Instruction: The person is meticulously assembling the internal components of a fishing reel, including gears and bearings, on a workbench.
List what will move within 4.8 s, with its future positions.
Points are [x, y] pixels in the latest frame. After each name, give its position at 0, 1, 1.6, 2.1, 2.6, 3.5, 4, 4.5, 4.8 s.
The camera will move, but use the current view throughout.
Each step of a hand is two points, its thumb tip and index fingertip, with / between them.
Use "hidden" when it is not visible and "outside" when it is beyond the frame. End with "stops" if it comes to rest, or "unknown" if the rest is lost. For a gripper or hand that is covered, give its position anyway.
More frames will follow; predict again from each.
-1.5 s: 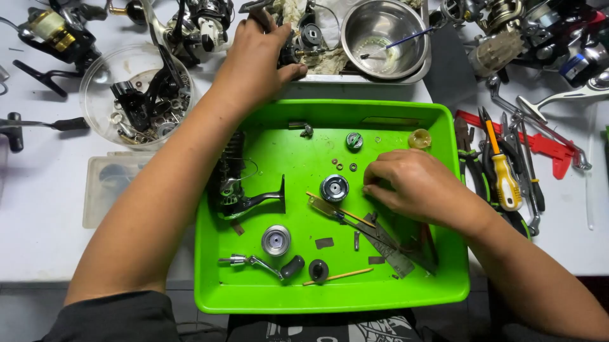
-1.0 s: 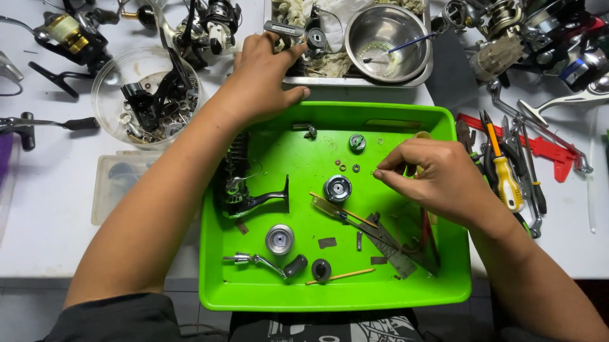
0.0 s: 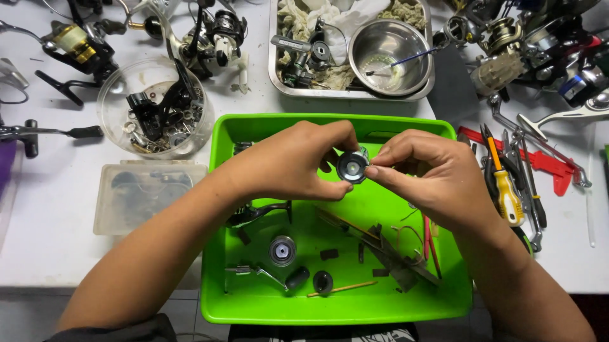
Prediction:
dark green and chrome reel spool: [352, 167] [328, 139] [324, 144] [321, 143] [318, 136] [305, 136] [304, 133] stops
left hand: [345, 188]/[349, 158] [336, 158]/[347, 104] [332, 164]/[337, 116] [332, 162]/[332, 121] [328, 155]/[329, 112] [313, 146]/[321, 122] [310, 142]/[314, 118] stops
right hand: [368, 176]/[377, 168] [338, 140]/[337, 132] [328, 142]/[332, 143] [330, 139]/[339, 154] [327, 142]/[332, 141] [315, 144]/[310, 139] [313, 154]/[305, 151] [316, 146]/[311, 134] [318, 145]/[316, 132]

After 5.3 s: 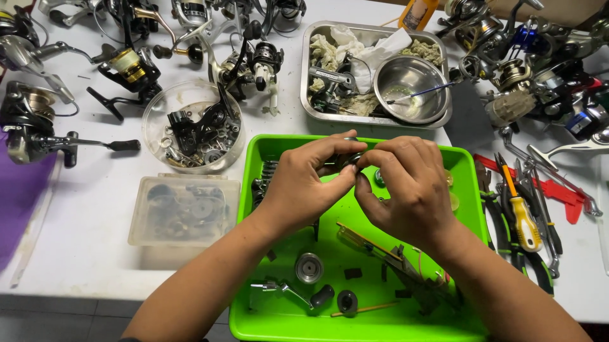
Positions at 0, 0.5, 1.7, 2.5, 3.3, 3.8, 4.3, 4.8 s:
dark green and chrome reel spool: [349, 156] [355, 157] [362, 150] [356, 140] [347, 146] [330, 149] [322, 153] [339, 164]
left hand: [351, 169]/[363, 142] [351, 170]/[362, 143] [363, 172]/[373, 141] [352, 160]/[352, 124] [337, 145]/[353, 125] [328, 148]/[347, 133] [318, 154]/[339, 140] [327, 154]/[359, 136]
right hand: [364, 168]/[363, 161] [366, 162]/[370, 163] [372, 155]/[373, 156] [344, 184]/[361, 144] [371, 172]/[377, 147] [434, 154]/[439, 135] [414, 242]/[414, 229] [391, 245]/[390, 233]

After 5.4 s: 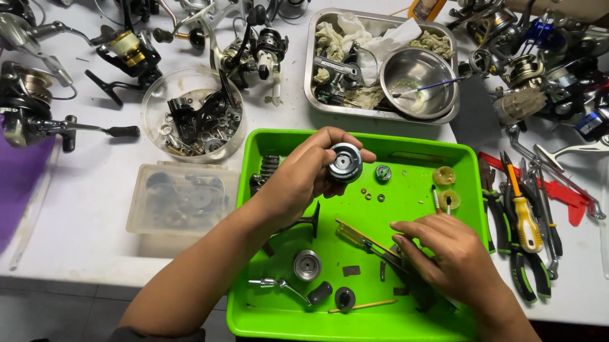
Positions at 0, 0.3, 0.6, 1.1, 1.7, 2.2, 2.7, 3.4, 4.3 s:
dark green and chrome reel spool: [344, 162] [350, 168] [354, 172] [349, 166] [347, 163] [323, 149] [364, 177] [402, 193] [521, 123]
dark grey reel body with crank handle: [332, 85] [332, 85] [332, 85] [332, 85] [332, 85] [332, 85] [332, 85] [332, 85] [356, 78]
left hand: [332, 158]/[353, 149] [338, 162]/[376, 151] [344, 176]/[382, 154] [346, 168]/[379, 146] [343, 166]/[373, 137] [321, 148]/[346, 132] [365, 197]/[376, 127] [363, 183]/[375, 120] [364, 44]/[345, 53]
right hand: [395, 241]/[393, 228] [395, 240]/[393, 228] [399, 237]/[397, 227] [398, 236]/[395, 224] [407, 225]/[407, 213] [429, 190]/[431, 174] [387, 198]/[380, 155] [409, 214]/[405, 177] [550, 139]/[530, 98]

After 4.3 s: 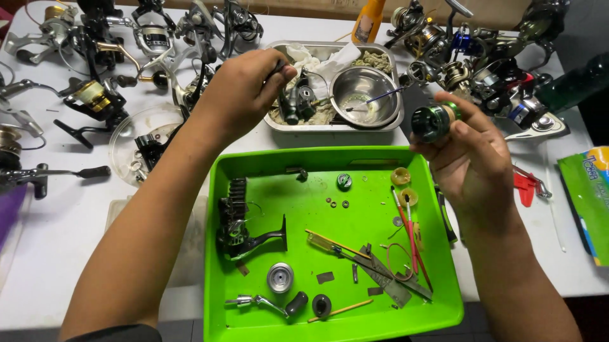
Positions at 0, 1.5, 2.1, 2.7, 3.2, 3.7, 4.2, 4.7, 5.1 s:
dark green and chrome reel spool: [435, 122] [366, 151] [353, 137] [328, 182] [318, 189] [314, 191] [301, 164] stops
dark grey reel body with crank handle: [291, 100] [323, 179] [312, 147] [305, 181] [300, 184] [295, 186] [286, 169] stops
left hand: [293, 71]/[282, 80] [321, 119]/[325, 122] [328, 156]/[295, 156] [300, 185]/[268, 189] [294, 188]/[267, 196] [293, 190]/[271, 196] [277, 167]/[246, 180] stops
right hand: [456, 132]/[439, 99] [392, 164]/[394, 148] [372, 149]/[379, 128] [331, 208]/[343, 163] [333, 211]/[319, 172] [319, 213]/[325, 172] [355, 199]/[348, 188] [356, 188]/[344, 175] [347, 186]/[341, 181]

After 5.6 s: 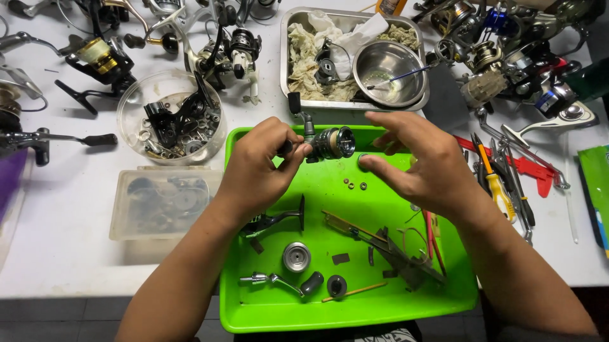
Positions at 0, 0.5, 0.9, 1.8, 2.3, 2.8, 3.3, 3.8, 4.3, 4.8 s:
dark green and chrome reel spool: [338, 143] [388, 153] [362, 200] stops
dark grey reel body with crank handle: [312, 145] [307, 135] [303, 125] [300, 120] [322, 144] [321, 144] [317, 147] [323, 149] [324, 149] [315, 140]
dark reel rotor with wire bail: [326, 67] [326, 67] [326, 67] [350, 21] [362, 113] [345, 119] [335, 134] [343, 135] [347, 141] [335, 128]
left hand: [305, 143]/[289, 156] [296, 135]/[286, 141] [287, 127]/[265, 144] [287, 127]/[265, 143] [312, 147]/[284, 155] [313, 148]/[285, 157] [311, 148]/[288, 158] [312, 151]/[282, 158] [312, 148]/[286, 160] [306, 138]/[281, 153]
right hand: [364, 161]/[366, 116] [385, 170]/[371, 138] [361, 210]/[345, 178] [366, 34]/outside [397, 98]/[370, 104] [371, 136]/[358, 119] [345, 182]/[340, 111] [369, 166]/[370, 71] [347, 178]/[346, 120] [347, 158]/[354, 119]

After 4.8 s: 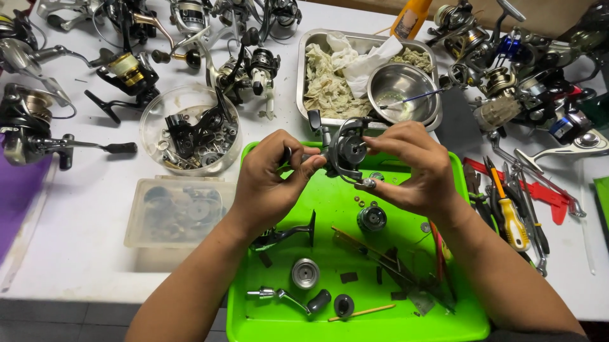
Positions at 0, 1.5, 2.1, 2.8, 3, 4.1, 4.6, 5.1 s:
dark grey reel body with crank handle: [329, 160] [323, 160] [328, 190] [333, 199] [332, 199] [335, 207] [337, 177] [328, 183]
dark reel rotor with wire bail: [349, 149] [344, 154] [336, 170] [343, 181] [343, 180] [346, 185] [346, 158] [340, 165]
left hand: [320, 157]/[295, 170] [316, 156]/[290, 171] [302, 159]/[277, 155] [315, 166]/[290, 158] [312, 163]/[290, 156] [310, 166]/[300, 155] [341, 215]/[321, 115] [340, 205]/[342, 145]
right hand: [359, 177]/[367, 140] [396, 163]/[388, 151] [355, 179]/[334, 150] [354, 189]/[339, 183] [347, 190]/[334, 182] [353, 201]/[343, 196] [361, 185]/[352, 178] [360, 190]/[350, 187]

